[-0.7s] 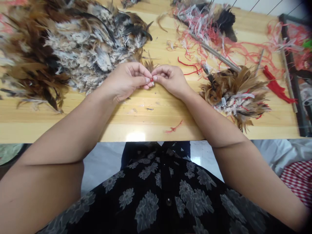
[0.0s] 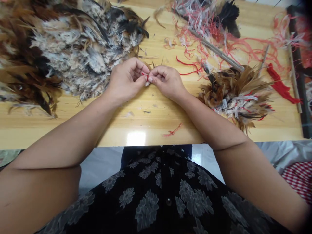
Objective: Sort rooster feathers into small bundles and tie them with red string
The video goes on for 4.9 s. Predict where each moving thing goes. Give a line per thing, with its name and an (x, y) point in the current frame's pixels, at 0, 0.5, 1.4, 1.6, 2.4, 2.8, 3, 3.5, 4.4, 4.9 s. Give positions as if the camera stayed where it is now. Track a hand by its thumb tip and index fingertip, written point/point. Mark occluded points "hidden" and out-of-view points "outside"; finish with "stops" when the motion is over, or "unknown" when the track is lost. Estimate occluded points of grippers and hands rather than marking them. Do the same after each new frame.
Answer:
brown feather bundle tied with red string: (149, 73) (150, 72) (150, 73) (150, 72) (152, 71) (146, 64) (142, 59) (144, 59) (186, 77) (217, 93)
left hand: (150, 77)/(146, 72) (151, 77)/(144, 73) (149, 81)/(141, 78) (149, 82)/(141, 79) (153, 75)/(144, 76) (146, 79)/(137, 69) (145, 76)/(132, 65) (144, 81)/(135, 63) (142, 77)/(136, 63) (140, 76)/(135, 64)
right hand: (146, 77)/(145, 80) (146, 74)/(145, 75) (150, 77)/(148, 79) (151, 76)/(149, 78) (150, 73)/(152, 76) (144, 74)/(144, 72) (140, 72)/(146, 73) (134, 75)/(147, 77) (171, 91)/(185, 98) (216, 105)/(218, 106)

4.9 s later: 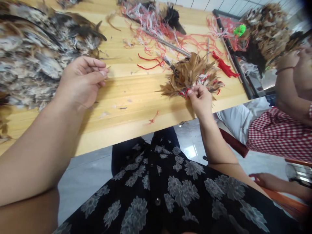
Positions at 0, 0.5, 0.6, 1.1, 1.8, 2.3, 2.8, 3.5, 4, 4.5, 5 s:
brown feather bundle tied with red string: (182, 81) (174, 81) (174, 81) (170, 81) hidden hidden hidden hidden hidden hidden hidden
untied brown and gray feather bunch: hidden hidden hidden hidden hidden (89, 59) (113, 62) (115, 59) (112, 63) stops
left hand: (107, 78)/(99, 67) (111, 79)/(103, 69) (112, 79)/(104, 70) (107, 65)/(90, 60) (94, 84)/(93, 86) (99, 61)/(91, 71) (102, 63)/(91, 68) (108, 66)/(93, 71) (116, 64)/(99, 74) (118, 70)/(103, 75) (116, 70)/(98, 72)
right hand: (185, 91)/(187, 92) (180, 90)/(178, 88) (181, 90)/(181, 87) (174, 86)/(177, 91) (117, 75)/(117, 77) (105, 79)/(108, 80) (98, 74)/(116, 81) (96, 66)/(118, 76) (96, 72)/(115, 80) (96, 77)/(116, 81) (96, 73)/(117, 80)

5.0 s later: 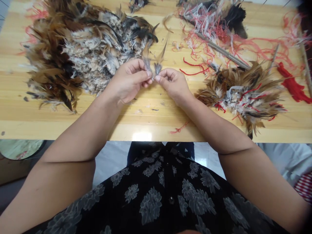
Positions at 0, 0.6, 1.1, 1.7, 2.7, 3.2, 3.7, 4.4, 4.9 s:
untied brown and gray feather bunch: (157, 66) (155, 68) (157, 67) (155, 70) (152, 70) (151, 69) (164, 59) (162, 59) (161, 61)
left hand: (161, 75)/(143, 73) (162, 75)/(148, 77) (161, 72)/(146, 73) (155, 81)/(147, 76) (161, 78)/(147, 77) (163, 76)/(145, 77) (141, 55)/(125, 51) (141, 69)/(128, 66) (152, 73)/(139, 74)
right hand: (141, 73)/(156, 81) (141, 78)/(157, 83) (145, 75)/(155, 81) (139, 80)/(155, 85) (145, 80)/(155, 85) (141, 80)/(153, 84) (147, 66)/(161, 78) stops

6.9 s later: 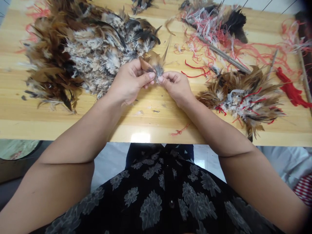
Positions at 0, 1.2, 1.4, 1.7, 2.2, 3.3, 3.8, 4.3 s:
untied brown and gray feather bunch: (158, 67) (151, 67) (151, 67) (153, 70) (169, 57) (171, 57) (169, 57) (168, 58)
left hand: (165, 72)/(148, 71) (163, 72)/(146, 78) (162, 71)/(145, 78) (164, 75)/(149, 79) (167, 80)/(154, 81) (159, 71)/(145, 71) (153, 80)/(135, 77) (150, 64)/(136, 69)
right hand: (143, 74)/(160, 83) (140, 81)/(155, 84) (141, 82)/(154, 84) (140, 82)/(159, 86) (150, 61)/(166, 77) (152, 61)/(165, 76) (148, 63)/(166, 77) (148, 65)/(165, 77)

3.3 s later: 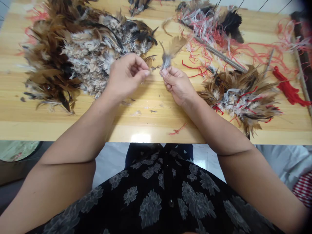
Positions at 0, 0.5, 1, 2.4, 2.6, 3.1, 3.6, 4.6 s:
untied brown and gray feather bunch: (168, 57) (166, 58) (165, 58) (170, 57) (170, 55) (171, 54) (167, 55) (163, 61)
left hand: (156, 71)/(143, 71) (151, 80)/(133, 78) (147, 64)/(134, 70) (151, 72)/(145, 71) (151, 77)/(151, 74) (154, 74)/(149, 68) (155, 63)/(147, 63) (165, 73)/(151, 73)
right hand: (149, 61)/(162, 76) (145, 64)/(164, 77) (145, 66)/(163, 78) (150, 59)/(167, 74) (154, 56)/(166, 74) (155, 57)/(166, 71) (153, 63)/(164, 73) (143, 67)/(162, 80)

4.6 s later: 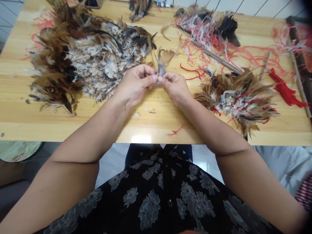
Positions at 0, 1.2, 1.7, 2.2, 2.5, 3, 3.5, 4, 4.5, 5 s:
left hand: (163, 76)/(150, 76) (150, 73)/(139, 74) (162, 71)/(144, 72) (161, 77)/(146, 74) (160, 81)/(150, 76) (155, 66)/(145, 69) (142, 81)/(132, 79) (149, 73)/(139, 72) (159, 82)/(147, 82) (162, 77)/(150, 77)
right hand: (142, 71)/(161, 83) (147, 68)/(162, 80) (148, 71)/(161, 81) (145, 76)/(160, 84) (146, 78)/(161, 84) (148, 77)/(160, 84) (149, 74)/(161, 81) (147, 73)/(161, 81) stops

